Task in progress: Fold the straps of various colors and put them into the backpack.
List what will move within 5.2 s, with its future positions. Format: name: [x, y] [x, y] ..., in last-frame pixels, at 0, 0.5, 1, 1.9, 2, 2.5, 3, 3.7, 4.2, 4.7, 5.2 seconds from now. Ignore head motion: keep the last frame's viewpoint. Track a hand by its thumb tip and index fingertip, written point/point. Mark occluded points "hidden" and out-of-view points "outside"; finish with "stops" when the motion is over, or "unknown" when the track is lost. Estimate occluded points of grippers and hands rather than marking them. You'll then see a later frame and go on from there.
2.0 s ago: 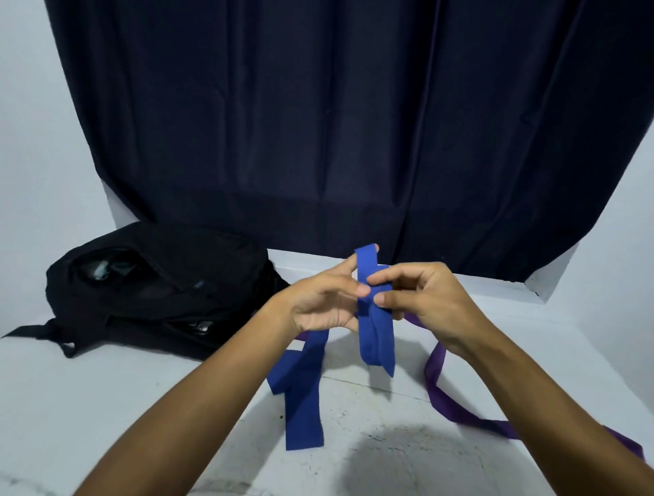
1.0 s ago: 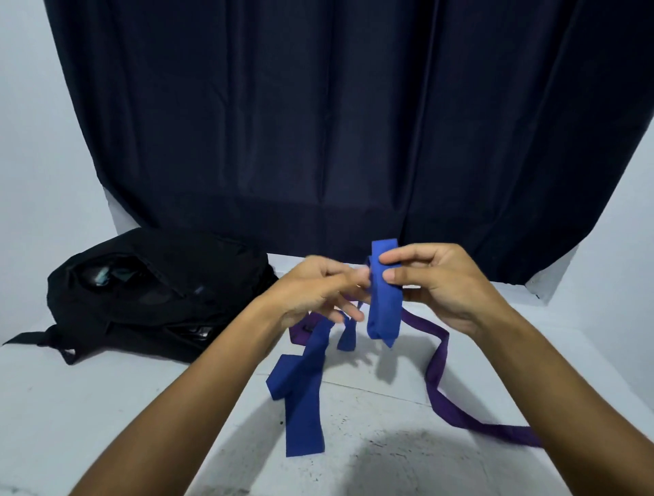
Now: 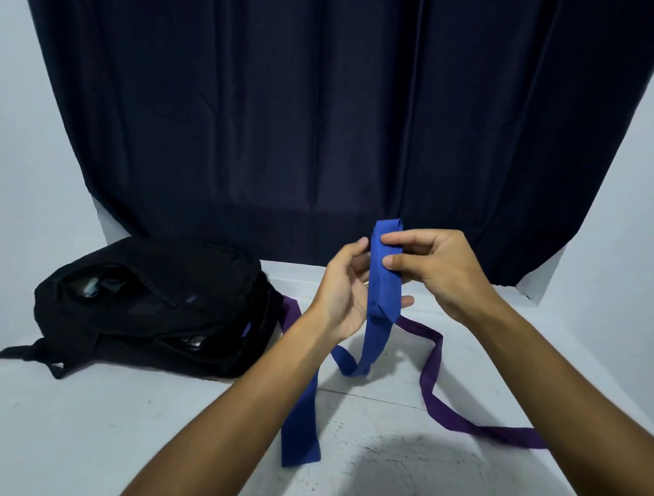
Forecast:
blue necktie: [384, 291] [381, 281] [387, 268] [354, 320] [353, 320] [376, 306] [404, 245] [381, 293] [380, 296] [387, 274] [354, 352]
left hand: [379, 247]/[399, 254] [391, 291]/[402, 255] [360, 287]/[402, 318] [367, 340]/[373, 280] [366, 341]/[372, 278] [330, 282]/[341, 272] [378, 328]/[385, 330] [365, 254]/[374, 256] [381, 287]/[380, 252] [382, 311]/[399, 347] [317, 260]/[336, 284]
right hand: [384, 262]/[381, 239] [380, 273]/[376, 257] [388, 253]/[389, 238] [354, 319]/[349, 304] [353, 318]/[348, 303] [375, 290]/[367, 271] [420, 201]/[414, 183] [381, 271]/[377, 255] [376, 268]/[371, 249] [394, 250]/[393, 234] [356, 350]/[349, 338]

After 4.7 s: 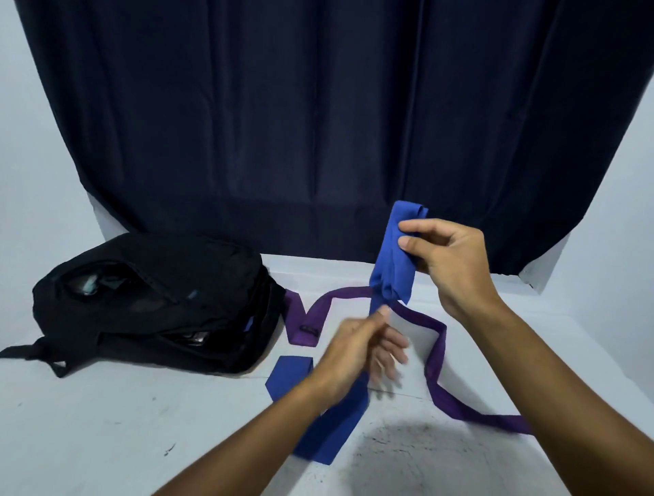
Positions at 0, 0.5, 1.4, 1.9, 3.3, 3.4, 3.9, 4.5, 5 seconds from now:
blue necktie: [393, 266] [361, 345] [354, 339] [367, 291] [376, 287] [375, 293] [375, 293] [346, 309] [359, 302]
left hand: [389, 304]/[406, 339] [320, 253]/[340, 277] [364, 349]/[375, 294] [368, 298]/[363, 270] [362, 244]/[381, 248] [385, 267]/[390, 256] [381, 279]/[374, 251] [315, 226]/[353, 253] [356, 249]/[390, 265]
right hand: [400, 240]/[399, 225] [363, 343]/[356, 331] [345, 324]/[338, 309] [372, 267]/[359, 251] [379, 255]/[372, 239] [375, 256]/[370, 241] [374, 263]/[368, 239] [352, 305]/[345, 282] [361, 282]/[353, 258]

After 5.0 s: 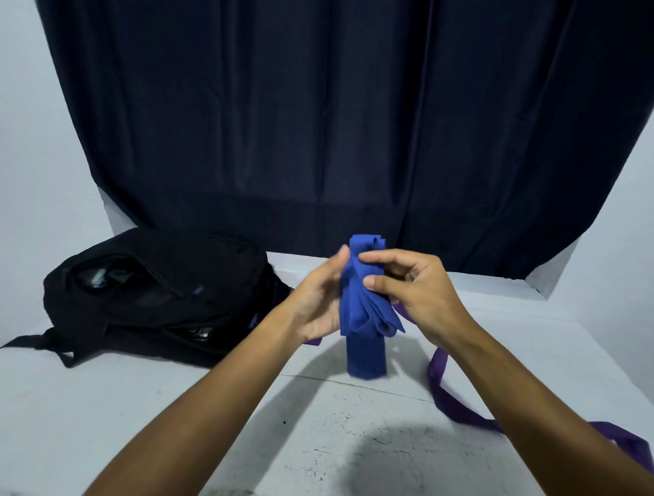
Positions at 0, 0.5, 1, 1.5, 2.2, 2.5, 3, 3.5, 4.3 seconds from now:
blue necktie: [364, 302] [358, 299] [375, 289] [363, 306] [362, 311] [381, 280] [345, 333] [345, 334] [188, 327]
left hand: [362, 248]/[396, 265] [381, 319]/[389, 280] [374, 294]/[369, 261] [343, 267]/[377, 272] [383, 320]/[384, 274] [345, 292]/[359, 333] [312, 280]/[354, 293] [360, 357]/[361, 308] [188, 342]/[208, 299]
right hand: [366, 282]/[359, 257] [359, 289]/[352, 267] [381, 257]/[372, 232] [373, 296]/[371, 273] [363, 293]/[361, 267] [386, 259]/[389, 236] [350, 332]/[347, 307] [343, 330]/[342, 305] [180, 331]/[181, 297]

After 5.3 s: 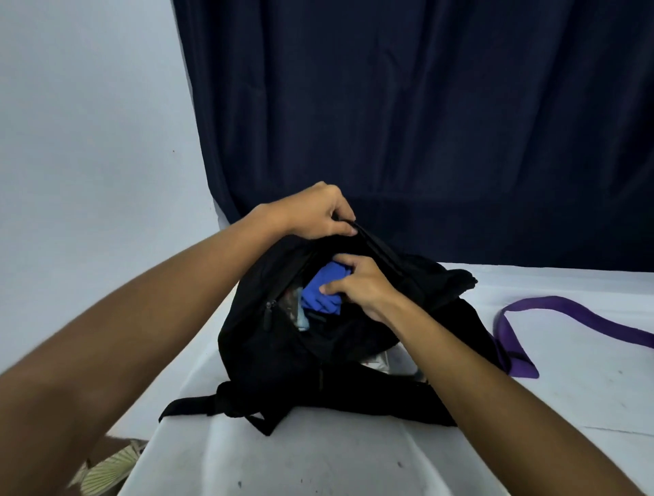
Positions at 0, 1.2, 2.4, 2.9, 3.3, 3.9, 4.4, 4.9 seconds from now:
blue necktie: [325, 287] [346, 310] stops
purple necktie: [603, 325] [603, 325] outside [620, 379] [616, 363] [597, 373] [579, 375] [569, 342]
black backpack: [342, 327] [396, 350] [629, 382] stops
left hand: [353, 230]/[352, 231] [398, 306]/[405, 275] outside outside outside outside outside outside
right hand: [317, 290]/[332, 258] [437, 387]/[418, 366] outside outside outside outside outside outside

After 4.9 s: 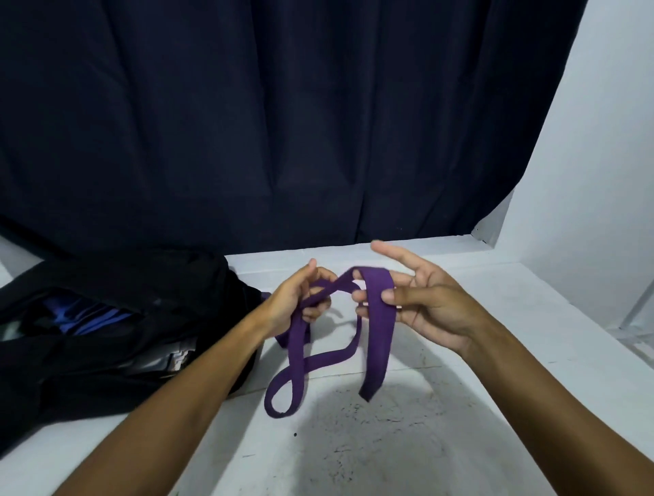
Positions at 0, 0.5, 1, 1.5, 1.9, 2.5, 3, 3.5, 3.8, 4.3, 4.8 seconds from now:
purple necktie: [327, 307] [353, 300] [352, 298] [338, 301] [357, 293] [339, 364] [340, 349] [333, 335] [322, 337] [335, 325] [385, 221]
left hand: [319, 259]/[338, 287] [331, 268]/[380, 294] [360, 277]/[384, 285] [350, 274]/[367, 294] [342, 307]/[344, 327] [312, 277]/[331, 291] [305, 282]/[342, 294] [351, 317]/[354, 292] [343, 354]/[341, 291] [295, 272]/[296, 282] [354, 341]/[350, 357]
right hand: [379, 301]/[364, 250] [369, 228]/[379, 197] [366, 217]/[378, 193] [363, 258]/[365, 248] [375, 243]/[370, 223] [341, 367]/[329, 347] [347, 328]/[337, 307] [328, 308]/[317, 290] [321, 310]/[309, 294] [338, 290]/[327, 272] [417, 164]/[415, 138]

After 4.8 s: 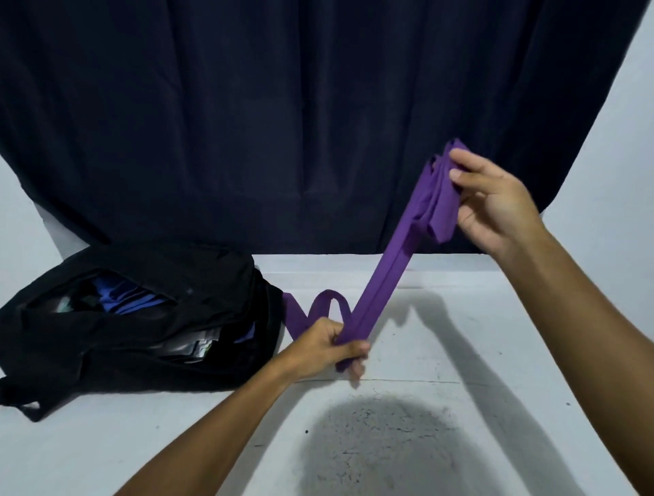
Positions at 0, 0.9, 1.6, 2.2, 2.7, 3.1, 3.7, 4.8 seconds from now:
purple necktie: [414, 230] [382, 292] [376, 297] [361, 306] [367, 298] [361, 295] [373, 278] [378, 287]
left hand: [372, 344]/[367, 359] [361, 232]/[396, 244] [394, 290]/[395, 243] [319, 235]/[345, 256] [351, 260]/[370, 250] [369, 311]/[369, 251] [325, 259]/[342, 242] [382, 262]/[391, 264]
right hand: [447, 179]/[447, 154] [388, 257]/[381, 239] [380, 266]/[371, 242] [366, 287]/[358, 262] [372, 287]/[364, 262] [360, 285]/[349, 262] [374, 263]/[367, 236] [380, 265]/[376, 238]

